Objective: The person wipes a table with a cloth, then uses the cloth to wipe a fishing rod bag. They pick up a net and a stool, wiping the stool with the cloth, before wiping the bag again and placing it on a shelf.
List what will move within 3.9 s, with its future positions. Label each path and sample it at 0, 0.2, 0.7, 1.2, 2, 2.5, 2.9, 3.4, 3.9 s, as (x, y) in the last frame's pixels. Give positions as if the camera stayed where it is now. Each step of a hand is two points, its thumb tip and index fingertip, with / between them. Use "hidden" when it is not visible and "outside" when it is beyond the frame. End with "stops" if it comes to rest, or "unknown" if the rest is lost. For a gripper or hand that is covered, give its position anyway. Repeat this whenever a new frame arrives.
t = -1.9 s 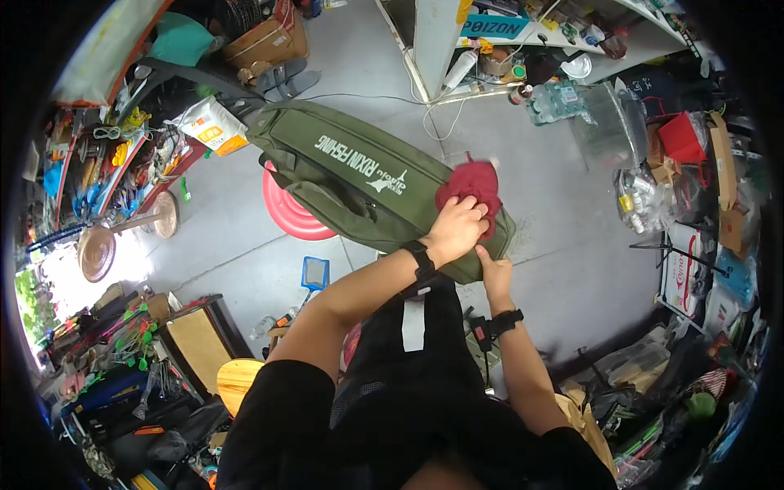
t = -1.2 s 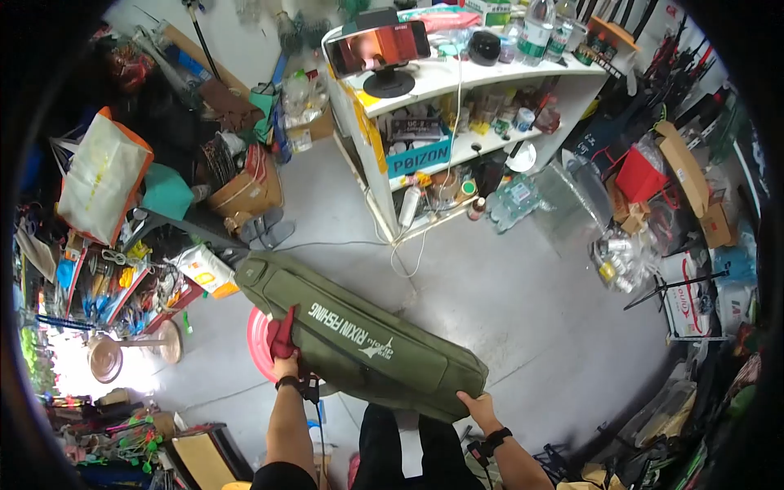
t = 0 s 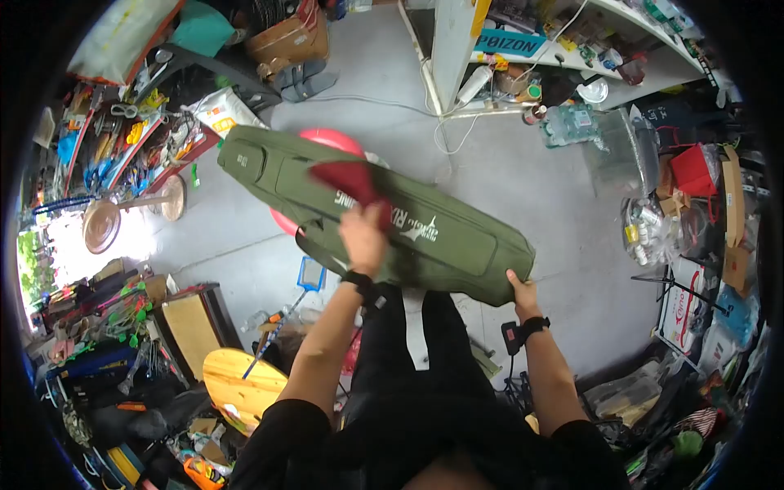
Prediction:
green fishing rod bag: (377, 217) (371, 214) (371, 214) (373, 230) (369, 242) (372, 235) (385, 239) (365, 235) (362, 238)
dark red cloth: (353, 184) (498, 230) (319, 149) (451, 212) (315, 199) (536, 251) (389, 195) (487, 236) (284, 189)
left hand: (372, 234)/(375, 216) (487, 243)/(505, 234) (318, 187)/(317, 172) (447, 235)/(453, 222) (332, 222)/(328, 199) (519, 270)/(532, 252) (381, 202)/(388, 185) (469, 260)/(480, 241) (284, 217)/(284, 202)
right hand: (509, 278)/(510, 275) (514, 273)/(519, 269) (522, 267)/(527, 265) (505, 276)/(511, 272) (506, 284)/(510, 280) (507, 281)/(512, 276) (503, 281)/(507, 277) (511, 277)/(516, 272) (508, 275)/(522, 272)

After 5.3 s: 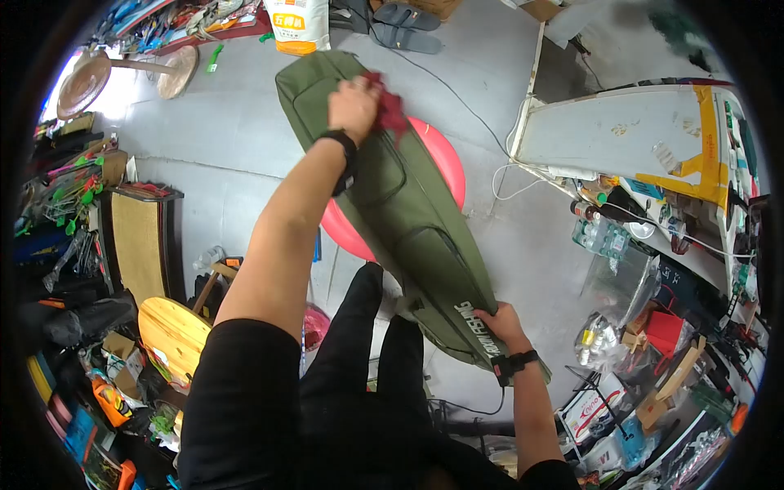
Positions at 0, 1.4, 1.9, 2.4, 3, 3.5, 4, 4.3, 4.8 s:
green fishing rod bag: (407, 218) (418, 213) (495, 359) (507, 331) (756, 240) (721, 414) (687, 466) (669, 462) (663, 464)
dark red cloth: (386, 108) (459, 303) (489, 327) (450, 271) (567, 370) (614, 416) (640, 415) (637, 411) outside
left hand: (370, 101)/(376, 91) (469, 335)/(469, 302) (489, 310)/(543, 261) (463, 236)/(484, 224) (587, 405)/(591, 396) (598, 449)/(600, 442) (609, 438)/(610, 437) (630, 410)/(642, 400) outside
right hand: (475, 312)/(481, 308) (487, 301)/(496, 297) (519, 356)/(541, 350) (525, 341)/(543, 327) unknown

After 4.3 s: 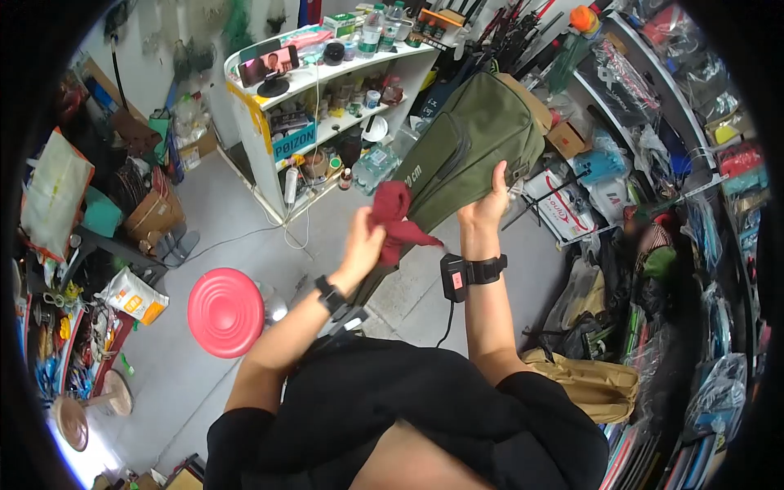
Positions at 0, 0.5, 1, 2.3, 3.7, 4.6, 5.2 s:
green fishing rod bag: (441, 178) (421, 193) (415, 197) (413, 234) (435, 233) (362, 200) (373, 262)
dark red cloth: (396, 220) (486, 160) (436, 246) (443, 137) (388, 179) (453, 234) (462, 180)
left hand: (388, 230)/(385, 216) (476, 187)/(480, 159) (431, 269)/(443, 241) (423, 140)/(435, 118) (405, 197)/(406, 167) (476, 263)/(485, 245) (436, 204)/(469, 127)
right hand: (506, 160)/(484, 141) (489, 199)/(467, 179) (511, 199)/(480, 180) (494, 214)/(464, 195) (504, 221)/(498, 200) (416, 229)/(433, 202) (459, 199)/(457, 168)

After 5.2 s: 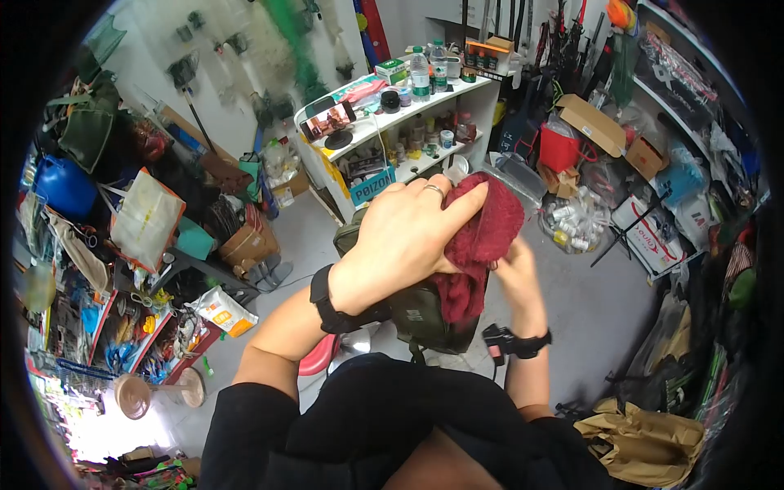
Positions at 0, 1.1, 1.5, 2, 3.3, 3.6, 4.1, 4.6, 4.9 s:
green fishing rod bag: (420, 306) (405, 259) (404, 288) (328, 306) (250, 287) (278, 286) (280, 317) (264, 343) (296, 328)
dark red cloth: (480, 236) (466, 263) (454, 300) (417, 306) (341, 268) (339, 272) (396, 310) (431, 316) (435, 259)
left hand: (463, 258)/(480, 187) (381, 235)/(368, 221) (370, 288)/(355, 277) (276, 319)/(257, 307) (283, 335)/(282, 310) (295, 312)/(299, 298) (209, 313)/(214, 294) (137, 361)/(145, 339) (151, 368)/(155, 352)
right hand: (496, 249)/(497, 218) (466, 267)/(482, 233) (439, 294)/(438, 282) (400, 315)/(397, 301) (328, 255)/(307, 246) (324, 265)/(313, 266) (388, 311)/(376, 304) (420, 311)/(410, 307) (424, 255)/(412, 248)

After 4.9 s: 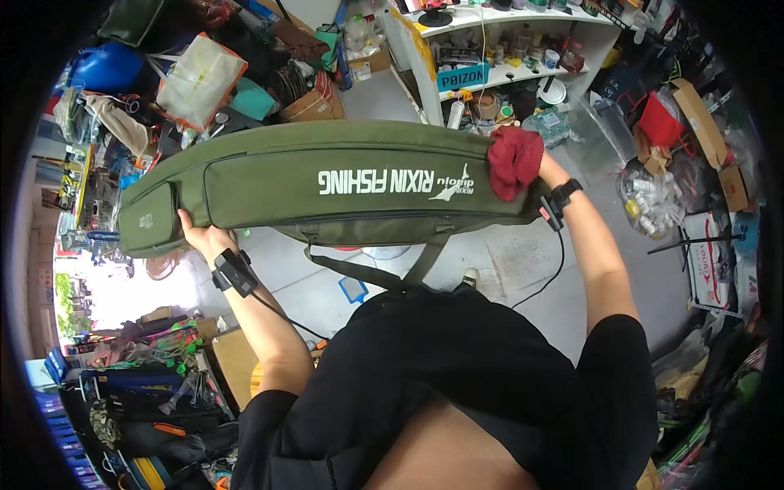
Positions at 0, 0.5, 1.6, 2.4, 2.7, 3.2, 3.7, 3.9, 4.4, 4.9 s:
green fishing rod bag: (349, 186) (379, 194) (422, 173) (413, 174) (437, 181) (460, 193) (425, 204) (416, 195) (416, 188) (411, 188)
dark red cloth: (514, 160) (522, 132) (360, 219) (547, 173) (557, 211) (564, 232) hidden hidden hidden hidden
left hand: (182, 211)/(191, 195) (232, 212)/(240, 203) (358, 197)/(374, 181) (333, 222)/(338, 209) (348, 221)/(353, 211) (361, 224)/(373, 214) (351, 235)/(365, 233) (375, 250)/(383, 264) (473, 228)/(481, 227) (446, 193)/(455, 185)
right hand: (505, 152)/(494, 140) (517, 126)/(519, 116) (384, 220)/(364, 209) (550, 186)/(545, 178) (560, 209)/(561, 200) (588, 206)/(563, 201) (519, 201)/(517, 196) (505, 201)/(504, 195) (487, 178)/(489, 174) (467, 191)/(465, 187)

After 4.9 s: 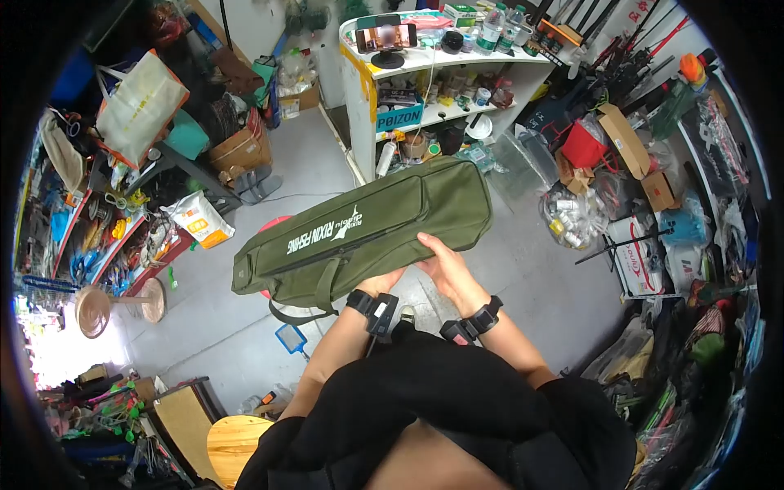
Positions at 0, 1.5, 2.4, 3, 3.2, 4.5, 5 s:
green fishing rod bag: (361, 235) (347, 270) (440, 219) (412, 223) (414, 221) (418, 235) (391, 276)
dark red cloth: hidden (314, 182) (381, 217) (324, 239) (330, 250) (418, 185) (386, 158)
left hand: (394, 238)/(402, 228) (323, 179)/(304, 154) (408, 208)/(383, 172) (364, 204)/(356, 178) (364, 190)/(354, 183) (361, 233)/(386, 191) (418, 220)/(455, 137)
right hand: (422, 236)/(417, 231) (377, 287)/(368, 250) (473, 199)/(512, 170) (482, 188)/(508, 172) (480, 195)/(496, 165) (469, 189)/(480, 177) (468, 205)/(480, 205)

